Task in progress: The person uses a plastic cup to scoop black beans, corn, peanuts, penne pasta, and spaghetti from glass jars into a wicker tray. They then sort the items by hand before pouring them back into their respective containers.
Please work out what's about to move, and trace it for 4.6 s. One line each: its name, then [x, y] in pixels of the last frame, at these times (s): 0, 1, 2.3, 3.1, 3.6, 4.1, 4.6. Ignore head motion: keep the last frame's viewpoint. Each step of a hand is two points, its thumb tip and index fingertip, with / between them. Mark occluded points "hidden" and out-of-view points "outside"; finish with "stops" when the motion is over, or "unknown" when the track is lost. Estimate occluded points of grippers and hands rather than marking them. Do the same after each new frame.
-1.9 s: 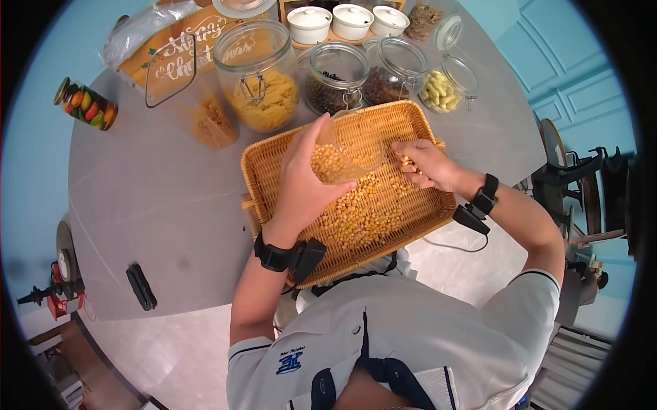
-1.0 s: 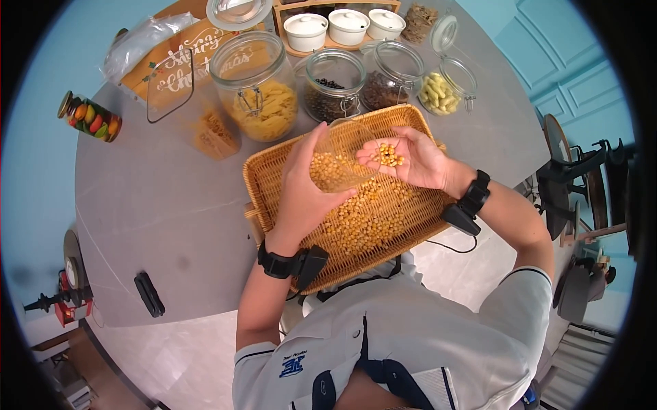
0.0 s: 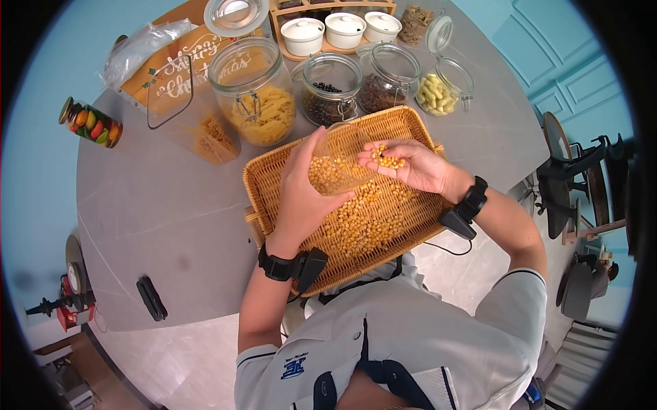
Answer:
clear plastic cup: [342, 160] [342, 161] [341, 159] [341, 159] [340, 160] [337, 158] [322, 146]
handful of corn kernels: [388, 159] [392, 173] hidden [360, 131] [364, 150] hidden hidden
black bean: [382, 156] hidden [343, 71] hidden hidden hidden hidden
left hand: [351, 194]/[324, 129] [350, 194]/[323, 129] [349, 194]/[322, 128] [353, 195]/[319, 129] [355, 193]/[320, 128] [353, 192]/[317, 128] [342, 177]/[290, 121]
right hand: [386, 147]/[367, 147] [382, 156]/[371, 164] [342, 62]/[353, 82] [364, 103]/[358, 117] [353, 123]/[329, 142] [348, 151]/[334, 132] [382, 238]/[349, 194]

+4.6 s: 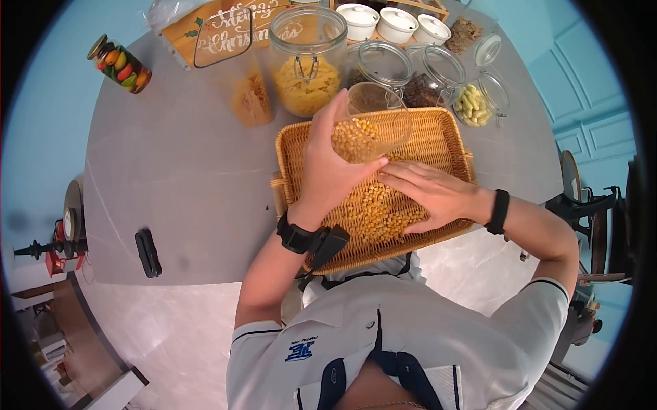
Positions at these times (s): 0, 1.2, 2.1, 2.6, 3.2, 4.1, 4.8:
clear plastic cup: [370, 124] [369, 122] [366, 120] [378, 132] [381, 137] [373, 131] [370, 124]
handful of corn kernels: hidden [370, 206] [389, 184] [445, 108] [410, 99] hidden hidden
left hand: [381, 159]/[343, 92] [383, 157]/[339, 89] [382, 157]/[338, 90] [382, 166]/[355, 98] [384, 171]/[364, 101] [382, 166]/[354, 97] [379, 159]/[344, 92]
right hand: [404, 228]/[382, 179] [360, 232]/[358, 221] [375, 180]/[389, 184] [435, 82]/[439, 96] [414, 71]/[408, 85] [417, 153]/[415, 154] [376, 217]/[351, 205]

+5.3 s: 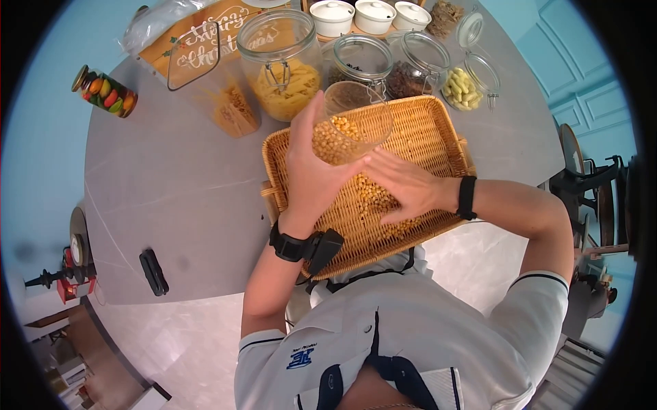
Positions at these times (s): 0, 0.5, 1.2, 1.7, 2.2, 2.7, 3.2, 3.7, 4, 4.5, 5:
clear plastic cup: [351, 123] [352, 124] [352, 124] [353, 125] [366, 135] [364, 134] [364, 135] [342, 121] stops
handful of corn kernels: hidden [366, 193] [382, 195] [419, 131] [395, 90] [388, 96] hidden hidden hidden hidden hidden
left hand: [365, 159]/[319, 95] [364, 157]/[319, 95] [366, 159]/[321, 96] [368, 161]/[323, 96] [372, 172]/[345, 101] [372, 172]/[343, 102] [376, 174]/[347, 103] [364, 155]/[308, 98] stops
right hand: [379, 216]/[356, 164] [362, 202]/[360, 190] [371, 208]/[381, 202] [398, 114]/[411, 136] [394, 55]/[391, 72] [392, 66]/[377, 90] [390, 112]/[367, 124] [412, 125]/[406, 110] [397, 158]/[389, 141] [389, 166]/[379, 157] [405, 146]/[405, 133]

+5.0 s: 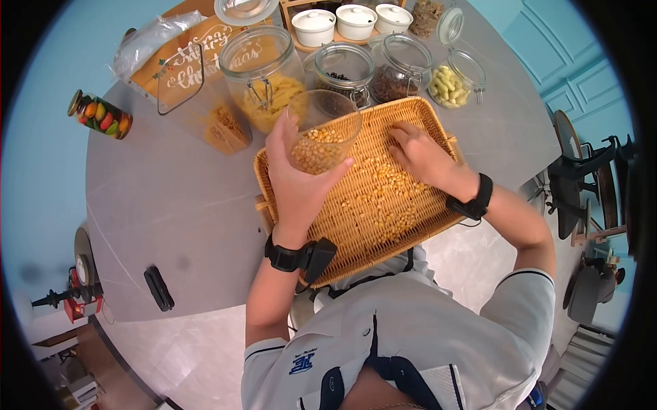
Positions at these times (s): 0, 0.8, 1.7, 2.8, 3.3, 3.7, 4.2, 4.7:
clear plastic cup: [323, 131] [306, 129] [309, 129] [312, 130] [314, 130] [316, 130] [317, 130] [325, 132]
left hand: [348, 160]/[287, 111] [341, 153]/[271, 113] [341, 153]/[274, 113] [344, 156]/[276, 114] [345, 157]/[278, 114] [342, 156]/[279, 112] [343, 158]/[281, 111] [348, 161]/[286, 112]
right hand: [393, 150]/[392, 136] [352, 195]/[340, 178] [380, 172]/[375, 152] [391, 196]/[376, 172] [379, 223]/[360, 161] [368, 236]/[341, 227] [364, 222]/[367, 211] [367, 222]/[380, 212]

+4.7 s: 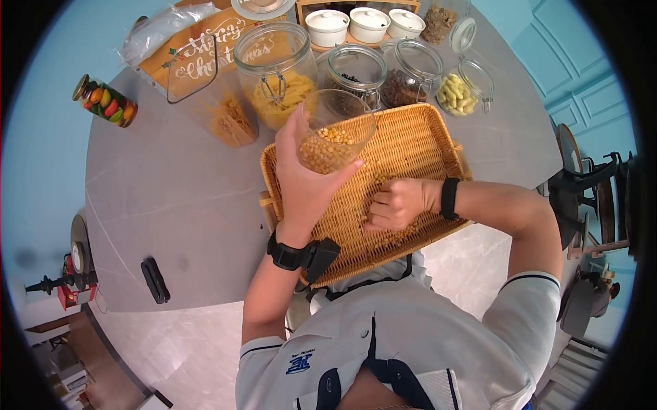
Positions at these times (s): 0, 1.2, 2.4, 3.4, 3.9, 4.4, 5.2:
clear plastic cup: [336, 131] [357, 145] [365, 152] [328, 138] [335, 150] [345, 153] [364, 155]
handful of corn kernels: [385, 206] [381, 112] hidden hidden hidden hidden hidden
handful of corn kernels: hidden hidden hidden hidden hidden [391, 182] [398, 109]
left hand: [357, 162]/[298, 109] [367, 179]/[334, 112] [373, 186]/[343, 117] [347, 178]/[304, 97] [348, 195]/[317, 110] [352, 194]/[335, 115] [371, 197]/[353, 119]
right hand: [370, 224]/[384, 214] [380, 75]/[383, 99] [423, 117]/[418, 106] [388, 223]/[353, 192] [373, 192]/[379, 183] [375, 191]/[390, 185] [391, 76]/[394, 97]

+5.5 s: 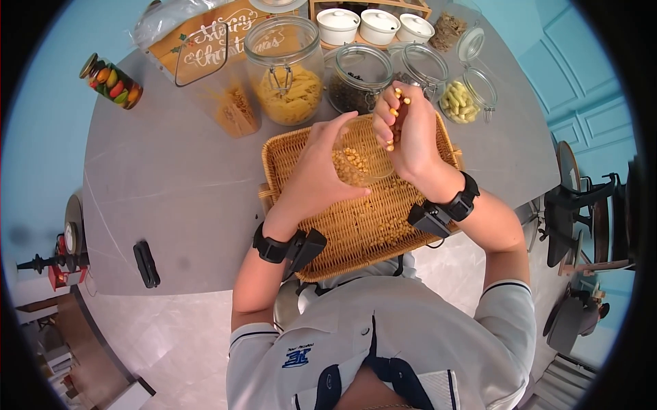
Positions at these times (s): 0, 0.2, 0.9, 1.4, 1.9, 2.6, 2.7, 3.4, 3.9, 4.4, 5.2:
clear plastic cup: [364, 152] [364, 151] [362, 154] [362, 159] [365, 158] [355, 150] [355, 150] [355, 149] [357, 154] [359, 154] [352, 147]
handful of corn kernels: [396, 115] [392, 116] [382, 136] [357, 159] hidden hidden hidden hidden hidden hidden hidden
left hand: [367, 191]/[356, 114] [367, 192]/[355, 114] [368, 196]/[353, 119] [368, 197]/[350, 124] [370, 195]/[354, 124] [366, 185]/[341, 115] [365, 185]/[341, 115] [364, 184]/[342, 115] [367, 187]/[345, 116] [369, 190]/[350, 118] [362, 184]/[343, 105]
right hand: [397, 82]/[395, 106] [393, 94]/[385, 113] [383, 108]/[366, 107] [369, 133]/[351, 145] [364, 155]/[360, 146] [383, 189]/[392, 173] [382, 190]/[392, 180] [392, 139]/[403, 147] [341, 139]/[357, 134] [363, 164]/[357, 152] [372, 236]/[354, 233]

